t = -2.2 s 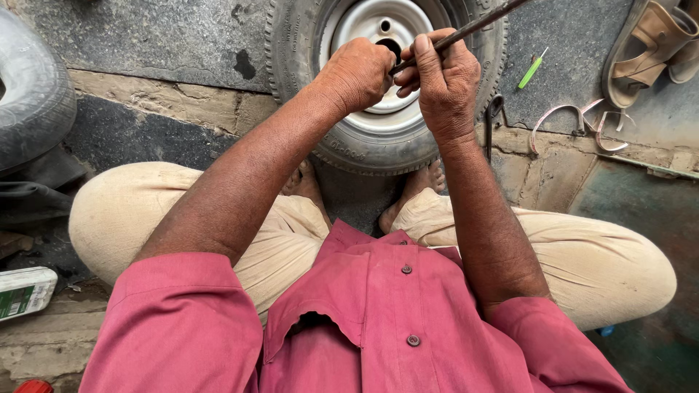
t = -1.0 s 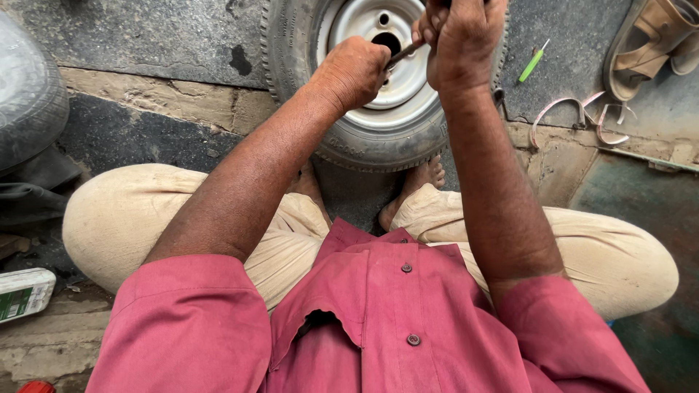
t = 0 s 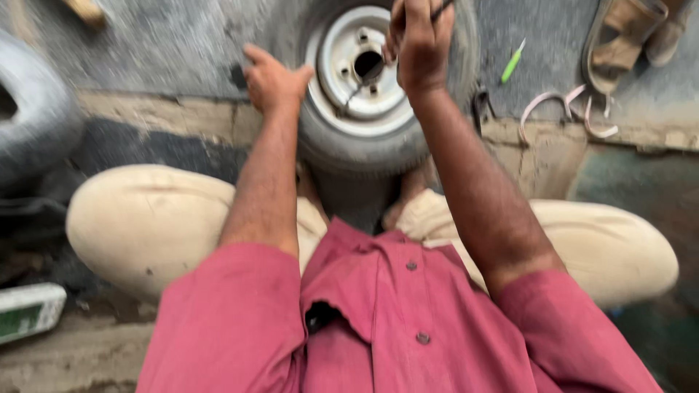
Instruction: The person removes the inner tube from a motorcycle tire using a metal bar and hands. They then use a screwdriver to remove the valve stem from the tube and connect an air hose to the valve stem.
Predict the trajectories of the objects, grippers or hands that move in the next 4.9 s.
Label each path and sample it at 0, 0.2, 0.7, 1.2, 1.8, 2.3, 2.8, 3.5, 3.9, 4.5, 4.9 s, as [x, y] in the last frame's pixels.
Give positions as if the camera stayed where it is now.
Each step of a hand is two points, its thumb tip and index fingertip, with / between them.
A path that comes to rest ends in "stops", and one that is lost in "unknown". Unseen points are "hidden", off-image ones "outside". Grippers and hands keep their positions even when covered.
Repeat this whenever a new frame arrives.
small tire on silver rim: [368, 66] [369, 74] [360, 80] [362, 70] [361, 72] [365, 75] [366, 74] [362, 78] [356, 68] stops
metal tire lever bar: [393, 57] [405, 57] [396, 68] [534, 85] [476, 150] [463, 148] stops
left hand: [309, 71]/[246, 51] [314, 88]/[247, 73] [299, 98]/[282, 58] [333, 118]/[339, 84] [332, 122]/[352, 74] [346, 113]/[356, 92] [343, 111]/[356, 94] [357, 94]/[354, 98] [340, 124]/[351, 94] [344, 122]/[350, 92] [352, 129]/[354, 96]
right hand: outside/[405, 30] [412, 1]/[400, 42] [382, 25]/[372, 58] [555, 24]/[537, 55] [478, 122]/[488, 125] [477, 106]/[445, 101] [473, 101]/[447, 98] [477, 85]/[449, 82] [470, 34]/[448, 53] [463, 84]/[437, 82] [467, 51]/[453, 65]

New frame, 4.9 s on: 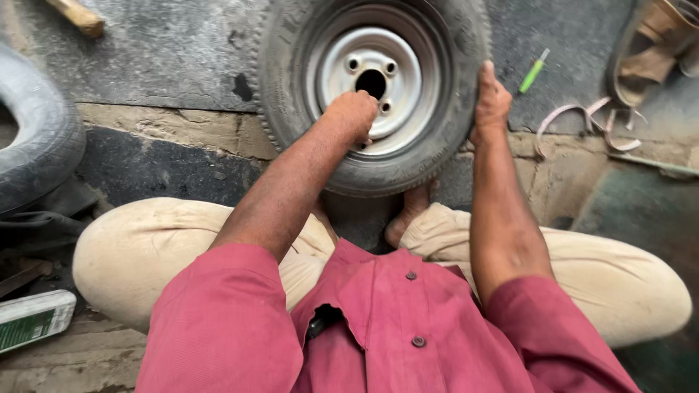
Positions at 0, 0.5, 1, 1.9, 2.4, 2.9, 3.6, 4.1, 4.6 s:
small tire on silver rim: [371, 81] [369, 79] [372, 71] [358, 57] [354, 73] [354, 66] [351, 70] [349, 60] [354, 41]
left hand: [363, 145]/[365, 111] [368, 131]/[367, 94] [344, 60]/[331, 27] [316, 2]/outside [322, 6]/outside outside outside outside outside
right hand: [486, 63]/[470, 74] [421, 124]/[472, 91] [388, 99]/[409, 69] [333, 119]/[346, 76] [329, 104]/[345, 61] outside outside [315, 89]/[327, 46] [311, 80]/[334, 32]

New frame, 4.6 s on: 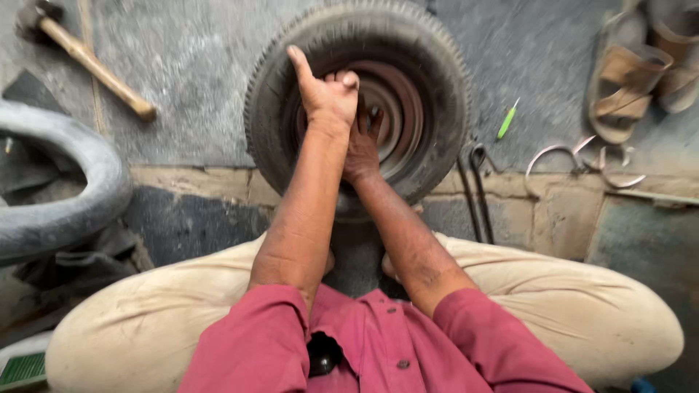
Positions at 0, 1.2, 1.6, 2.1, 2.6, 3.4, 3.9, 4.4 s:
left hand: [287, 51]/[320, 47] [297, 41]/[333, 40] [299, 38]/[330, 38] [302, 37]/[332, 35] [305, 36]/[334, 36] [310, 33]/[340, 37] [311, 30]/[343, 38] [311, 33]/[346, 43]
right hand: [321, 146]/[339, 104] [352, 76]/[358, 53] [352, 79]/[358, 60] [356, 82]/[366, 67] [360, 76]/[372, 68] [363, 66]/[376, 74] [365, 63]/[376, 72] [369, 76]/[377, 76]

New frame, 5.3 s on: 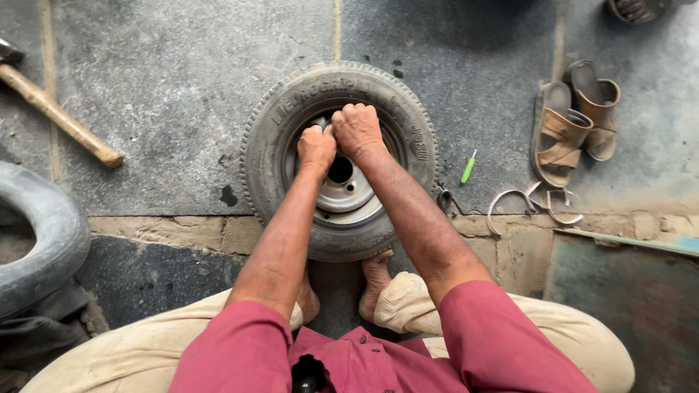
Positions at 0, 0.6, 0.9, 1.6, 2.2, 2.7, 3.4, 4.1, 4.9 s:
small tire on silver rim: [340, 162] [340, 162] [340, 162] [344, 153] [348, 137] [361, 144] [337, 146] [334, 142] [344, 150]
deflated rubber inner tube: [329, 124] [338, 123] [349, 128] [348, 139] [351, 139] [365, 150] [336, 147] [337, 141] [342, 161]
left hand: [332, 125]/[325, 135] [336, 135]/[327, 114] [343, 122]/[346, 114] [342, 167]/[340, 155] [349, 185]/[351, 176] [313, 210]/[302, 198] [315, 199]/[254, 219] [291, 177]/[230, 148] [296, 176]/[242, 149]
right hand: [337, 128]/[341, 127] [340, 142]/[344, 135] [352, 132]/[354, 121] [354, 171]/[358, 168] [360, 186]/[360, 175] [389, 207]/[386, 193] [322, 191]/[321, 148] [282, 158]/[326, 130] [356, 190]/[364, 185]

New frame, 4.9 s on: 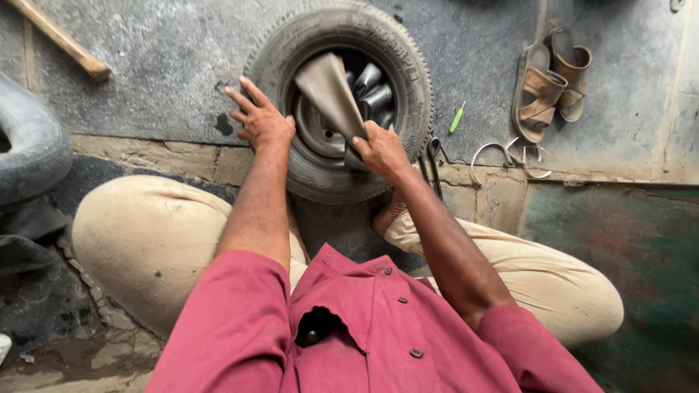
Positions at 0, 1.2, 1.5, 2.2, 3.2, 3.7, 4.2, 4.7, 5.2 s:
deflated rubber inner tube: [344, 107] [344, 91] [333, 97] [345, 103] [337, 103] [343, 113] [349, 115] [345, 167] [364, 128]
left hand: [291, 118]/[239, 78] [344, 139]/[331, 93] [340, 127]/[327, 95] [314, 142]/[309, 127] [292, 74]/[274, 51] [323, 118]/[321, 89] [326, 113]/[323, 79] [322, 108]/[317, 91] [314, 150]/[313, 147]
right hand: [356, 137]/[364, 134] [342, 90]/[346, 83] [322, 124]/[338, 116] [368, 90]/[373, 107] [355, 50]/[345, 79] [340, 78]/[350, 72] [342, 111]/[343, 109] [388, 260]/[385, 242] [438, 105]/[444, 85]

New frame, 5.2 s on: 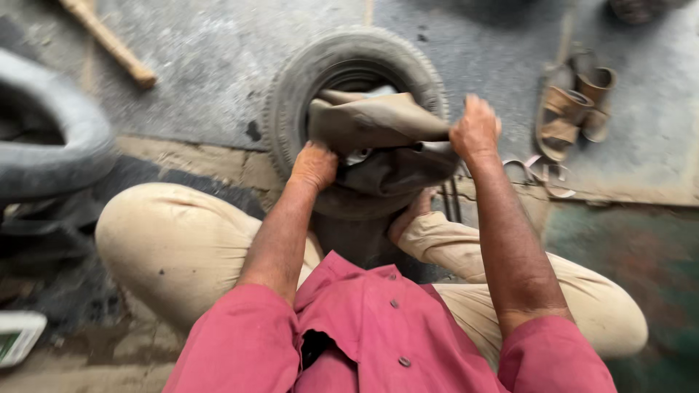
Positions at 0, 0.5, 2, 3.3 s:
small tire on silver rim: [357, 122] [343, 102] [364, 111] [354, 119]
deflated rubber inner tube: [382, 136] [380, 123] [366, 149] [404, 153]
left hand: [334, 157]/[333, 154] [322, 140]/[318, 129] [301, 98]/[259, 91] [307, 145]/[257, 152]
right hand: [456, 115]/[463, 96] [325, 115]/[324, 83] [370, 194]/[372, 176] [358, 160]/[358, 149]

